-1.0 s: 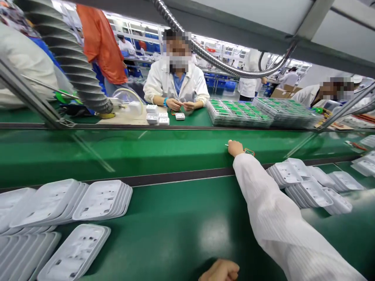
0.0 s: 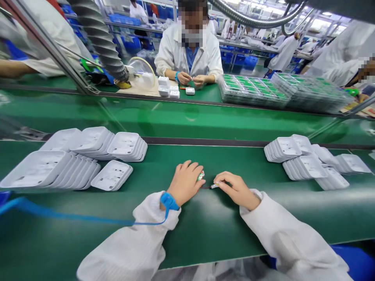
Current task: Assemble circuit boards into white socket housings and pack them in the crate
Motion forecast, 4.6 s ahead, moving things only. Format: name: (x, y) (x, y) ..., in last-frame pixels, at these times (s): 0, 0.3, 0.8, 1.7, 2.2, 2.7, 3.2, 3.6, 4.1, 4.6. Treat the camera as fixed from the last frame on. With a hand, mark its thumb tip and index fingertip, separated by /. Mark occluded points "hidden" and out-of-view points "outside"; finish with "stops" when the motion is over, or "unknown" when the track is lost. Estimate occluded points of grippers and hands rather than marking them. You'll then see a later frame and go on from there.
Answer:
green circuit board with orange rim and wires: (200, 176) (189, 208) (174, 201) (195, 212) (193, 208) (195, 207) (197, 207) (191, 196) (202, 202) (204, 205)
white socket housing: (112, 175) (112, 175) (112, 175) (112, 175) (112, 175) (112, 175) (112, 175) (112, 175) (112, 175) (120, 177)
left hand: (201, 178)/(201, 171) (190, 188)/(184, 190) (202, 190)/(202, 190) (205, 193)/(203, 190) (201, 185)/(200, 184) (203, 186)/(202, 187) (204, 186)/(203, 190) (190, 178)/(193, 174) (124, 185)/(124, 183) (108, 172)/(110, 176)
right hand: (219, 183)/(216, 186) (211, 186)/(207, 188) (208, 189)/(206, 192) (207, 188)/(203, 188) (209, 181)/(207, 184) (210, 181)/(207, 185) (209, 182)/(207, 187) (203, 170)/(202, 174) (194, 174)/(201, 173) (198, 182)/(197, 182)

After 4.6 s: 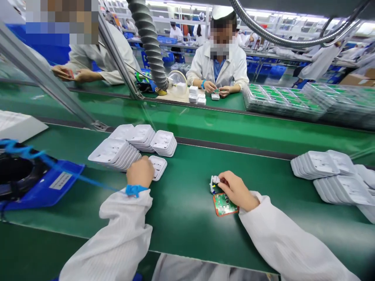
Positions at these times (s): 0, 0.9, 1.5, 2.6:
green circuit board with orange rim and wires: (225, 205) (239, 207) (246, 183) (245, 180)
white socket housing: (155, 166) (222, 194) (223, 186) (220, 187)
left hand: (149, 160)/(149, 164) (221, 183)/(219, 180) (220, 178)/(221, 175) (217, 180)/(218, 175)
right hand: (221, 182)/(219, 182) (228, 186)/(227, 181) (224, 186)/(223, 188) (223, 191)/(224, 189)

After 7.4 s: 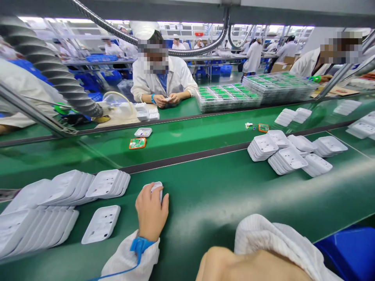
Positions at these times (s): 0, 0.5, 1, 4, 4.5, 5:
left hand: (166, 193)/(162, 187) (165, 195)/(163, 189) (183, 196)/(184, 194) (190, 195)/(189, 186) (190, 196)/(187, 188) (185, 192)/(187, 190)

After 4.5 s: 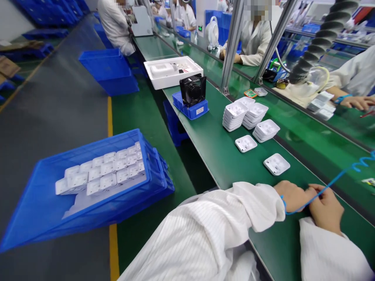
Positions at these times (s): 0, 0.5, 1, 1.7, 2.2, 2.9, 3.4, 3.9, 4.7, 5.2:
green circuit board with orange rim and wires: outside outside outside (323, 215) (315, 226) (309, 234) (302, 226) (290, 227) (288, 226) (284, 231)
left hand: (306, 202)/(309, 195) (310, 196)/(307, 195) (309, 194)/(303, 196) (310, 190)/(307, 192) (315, 199)/(302, 193) (307, 206)/(301, 203) (320, 212)/(318, 208) (315, 211)/(311, 213) (324, 210)/(330, 202) (321, 211)/(331, 204)
right hand: (311, 191)/(310, 188) (318, 188)/(313, 184) (365, 189)/outside (307, 215)/(327, 214) (317, 189)/(317, 191) (340, 215)/(333, 214) (334, 215)/(326, 215) (325, 214)/(317, 215) outside outside

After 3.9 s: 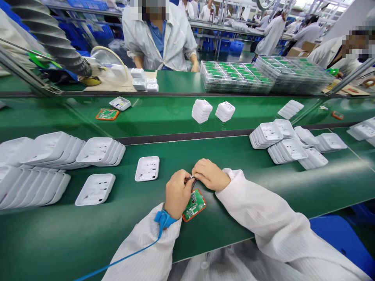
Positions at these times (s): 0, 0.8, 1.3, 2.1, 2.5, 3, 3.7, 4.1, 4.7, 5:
white socket housing: (147, 169) (147, 169) (147, 169) (147, 169) (147, 169) (147, 169) (147, 169) (147, 169) (170, 170) (181, 178)
green circuit board with orange rim and wires: (194, 205) (195, 205) (199, 206) (193, 205) (193, 205) (193, 205) (193, 205) (193, 205) (199, 205) (199, 189)
stack of white socket housings: (225, 111) (211, 110) (206, 110) (86, 198) (70, 192) (72, 193) (50, 185) stops
left hand: (191, 178)/(190, 182) (189, 175)/(187, 166) (189, 177)/(189, 166) (87, 199)/(75, 187) (56, 192)/(67, 187) (25, 222)/(42, 215) (94, 205)/(82, 196) (138, 170)/(132, 164) (163, 167)/(163, 157) (175, 178)/(176, 162)
right hand: (194, 174)/(194, 178) (213, 117)/(220, 100) (205, 116)/(213, 103) (85, 194)/(88, 188) (61, 192)/(74, 191) (68, 194)/(83, 194) (145, 173)/(142, 155) (204, 158)/(207, 158) (182, 185)/(179, 176) (185, 171)/(181, 169)

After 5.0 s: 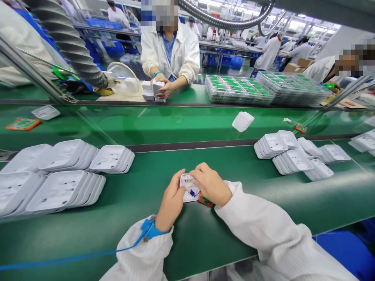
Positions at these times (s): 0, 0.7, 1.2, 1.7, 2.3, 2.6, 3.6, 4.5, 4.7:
short stack of white socket housings: (244, 119) (244, 119) (244, 119) (221, 119) (189, 132) (161, 171) (100, 192) (113, 193) (113, 193)
short stack of white socket housings: (240, 126) (240, 126) (240, 126) (240, 126) (240, 126) (240, 126) (182, 159) (13, 175) (49, 160)
left hand: (184, 186)/(184, 170) (187, 192)/(187, 174) (188, 183)/(187, 181) (186, 182)/(188, 176) (179, 175)/(162, 156) (167, 179)/(158, 167) (107, 192)/(81, 200) (111, 162)/(77, 151) (122, 156)/(88, 145)
right hand: (194, 180)/(190, 178) (196, 182)/(193, 182) (193, 185)/(193, 184) (220, 125)/(228, 107) (196, 144)/(196, 129) (187, 146)/(187, 143) (187, 158)/(184, 153) (177, 191)/(173, 192) (214, 183)/(207, 181)

